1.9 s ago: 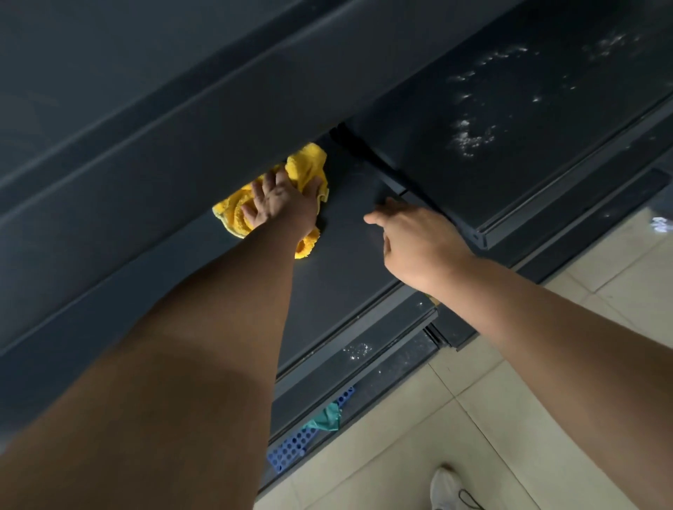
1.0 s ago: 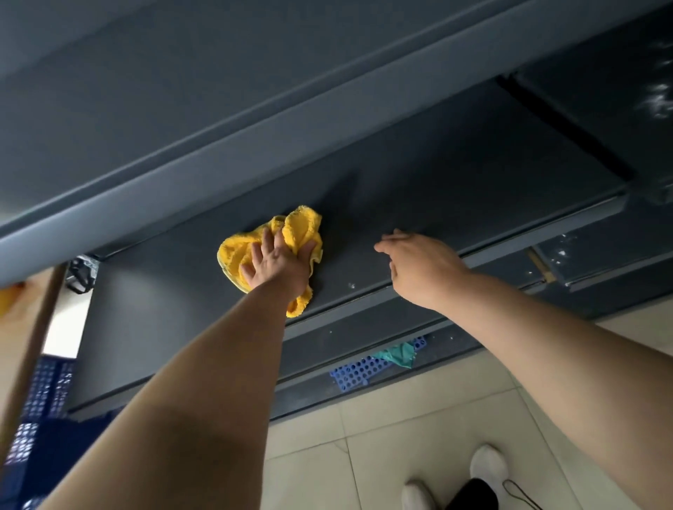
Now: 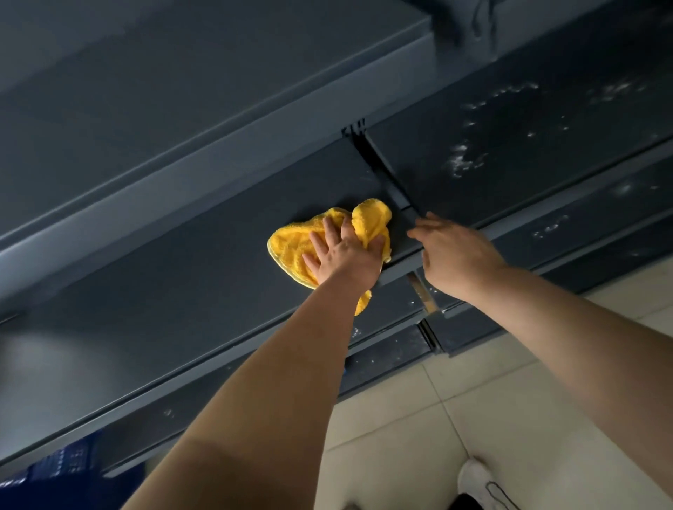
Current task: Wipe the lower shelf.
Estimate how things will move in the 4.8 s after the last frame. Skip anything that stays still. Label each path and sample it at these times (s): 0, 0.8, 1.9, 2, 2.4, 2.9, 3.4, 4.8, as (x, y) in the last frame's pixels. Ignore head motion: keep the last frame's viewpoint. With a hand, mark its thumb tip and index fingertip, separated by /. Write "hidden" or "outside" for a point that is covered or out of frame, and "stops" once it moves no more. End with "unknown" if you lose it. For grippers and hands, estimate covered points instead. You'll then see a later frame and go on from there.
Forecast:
yellow cleaning cloth: (332, 245) (357, 181) (433, 196) (470, 198) (468, 193) (445, 162) (438, 148) (612, 84)
left hand: (378, 233)/(343, 214) (384, 163)/(356, 160) (466, 168)/(429, 175) (520, 181)/(469, 165) (520, 179)/(466, 160) (496, 149)/(443, 133) (483, 134)/(435, 125) (666, 79)/(605, 69)
right hand: (431, 251)/(410, 229) (452, 207)/(427, 192) (573, 192)/(531, 173) (594, 186)/(554, 170) (595, 184)/(571, 168) (573, 159)/(565, 146) (583, 144)/(574, 135) outside

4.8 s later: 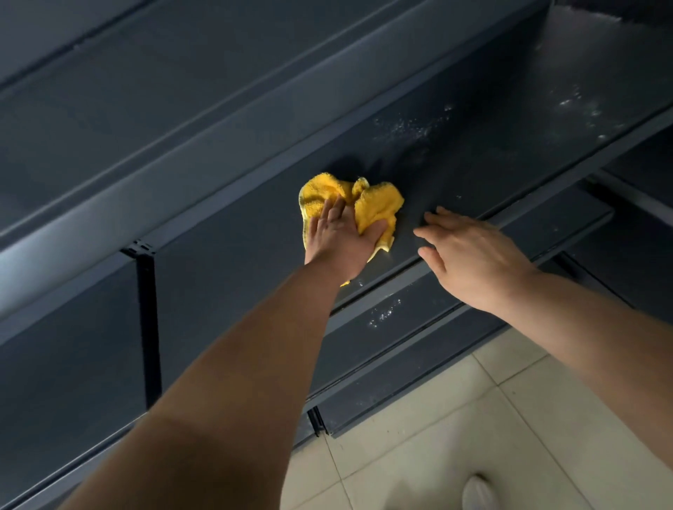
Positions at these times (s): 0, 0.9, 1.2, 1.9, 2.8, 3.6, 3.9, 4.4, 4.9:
yellow cleaning cloth: (347, 216) (218, 326) (218, 311) (269, 244) (219, 251) (193, 309) (270, 285) (431, 230) (371, 231)
left hand: (382, 216)/(348, 195) (250, 325)/(220, 300) (252, 300)/(218, 279) (304, 234)/(265, 216) (238, 241)/(210, 231) (221, 295)/(178, 287) (302, 274)/(258, 262) (435, 209)/(396, 183) (286, 267)/(282, 228)
right hand: (422, 245)/(419, 230) (309, 325)/(318, 297) (297, 307)/(304, 283) (368, 248)/(360, 228) (276, 280)/(280, 266) (310, 280)/(303, 257) (382, 265)/(371, 238) (470, 233)/(454, 181) (355, 259)/(354, 210)

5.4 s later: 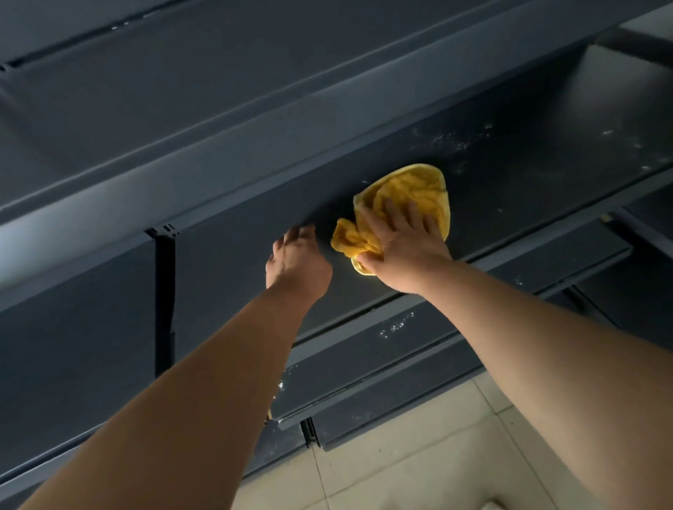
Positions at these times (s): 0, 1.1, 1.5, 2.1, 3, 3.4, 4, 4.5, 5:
yellow cleaning cloth: (397, 216) (535, 158) (506, 187) (392, 194) (473, 126) (531, 119) (494, 169) (382, 180) (445, 146)
left hand: (310, 252)/(307, 217) (389, 205)/(365, 191) (356, 239)/(339, 218) (308, 243)/(303, 223) (422, 182)/(415, 168) (421, 181)/(413, 163) (381, 206)/(372, 192) (318, 222)/(313, 220) (384, 197)/(380, 185)
right hand: (357, 251)/(362, 203) (501, 184)/(504, 149) (459, 219)/(466, 186) (364, 224)/(363, 184) (454, 138)/(454, 117) (511, 136)/(509, 116) (468, 194)/(460, 168) (359, 204)/(354, 179) (424, 159)/(424, 138)

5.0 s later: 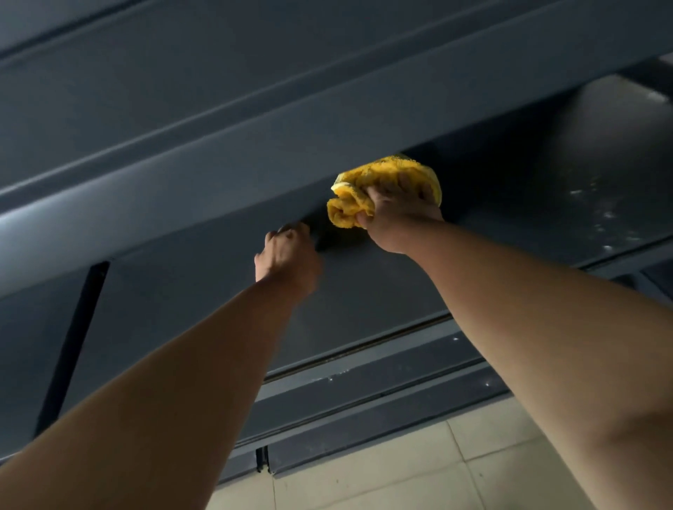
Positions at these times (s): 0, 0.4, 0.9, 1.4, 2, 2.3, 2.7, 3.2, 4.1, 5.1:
yellow cleaning cloth: (386, 191) (507, 189) (610, 202) (425, 282) (541, 239) (562, 216) outside (541, 219) (516, 188) outside
left hand: (305, 248)/(308, 231) (415, 243)/(411, 225) (430, 244)/(434, 213) (359, 241)/(368, 205) (559, 198)/(497, 177) (595, 185)/(531, 164) outside/(661, 120) (573, 196)/(548, 170) (544, 165)/(503, 155) outside
right hand: (358, 206)/(367, 178) (472, 207)/(480, 176) (564, 226)/(573, 195) (397, 308)/(393, 274) (573, 230)/(567, 178) outside outside (654, 224)/(626, 199) outside/(655, 178) outside

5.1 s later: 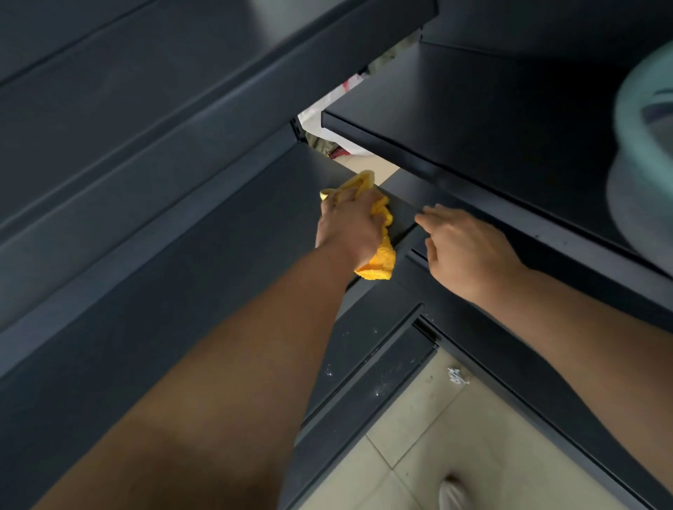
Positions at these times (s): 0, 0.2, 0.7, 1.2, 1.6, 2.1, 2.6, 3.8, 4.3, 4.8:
yellow cleaning cloth: (362, 222) (373, 255) (357, 377) (357, 365) (368, 328) (355, 292) (347, 291) (301, 310) (296, 305) (337, 299)
left hand: (377, 208)/(374, 190) (387, 244)/(394, 222) (355, 395)/(385, 368) (363, 357)/(372, 338) (380, 320)/(374, 303) (363, 283)/(359, 270) (352, 282)/(329, 276) (326, 307)/(318, 293) (320, 301)/(313, 283) (362, 299)/(355, 281)
right hand: (429, 242)/(419, 215) (438, 271)/(427, 252) (433, 380)/(417, 347) (422, 367)/(409, 347) (409, 321)/(398, 308) (382, 300)/(377, 294) (371, 300)/(379, 294) (375, 306)/(374, 299) (364, 310)/(352, 298) (374, 304)/(367, 293)

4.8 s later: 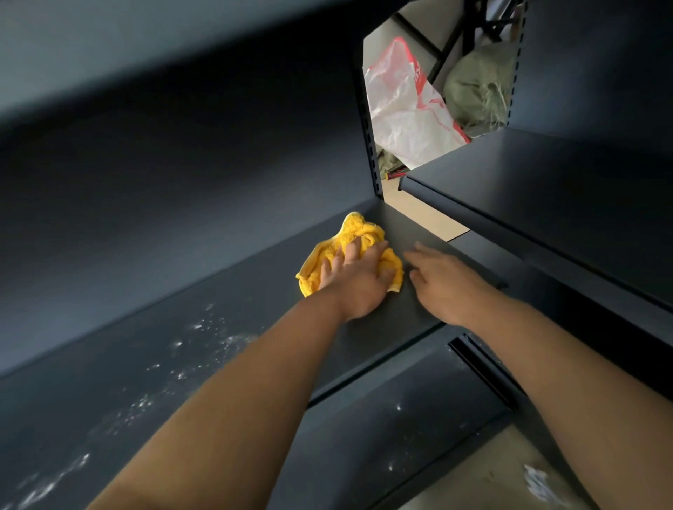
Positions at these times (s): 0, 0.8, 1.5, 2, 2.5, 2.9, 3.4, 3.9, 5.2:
yellow cleaning cloth: (350, 259) (179, 359) (162, 335) (86, 399) (179, 402) (34, 491) outside outside outside
left hand: (393, 263)/(387, 239) (230, 373)/(231, 330) (208, 326)/(196, 302) (139, 380)/(123, 352) (235, 390)/(216, 354) (102, 460)/(90, 435) (30, 487)/(14, 454) (26, 414)/(9, 397) outside
right hand: (411, 271)/(403, 259) (263, 332)/(270, 307) (243, 344)/(247, 322) (236, 346)/(241, 334) (198, 352)/(231, 324) (105, 420)/(125, 393) (55, 454)/(77, 423) (23, 444)/(51, 408) outside/(25, 469)

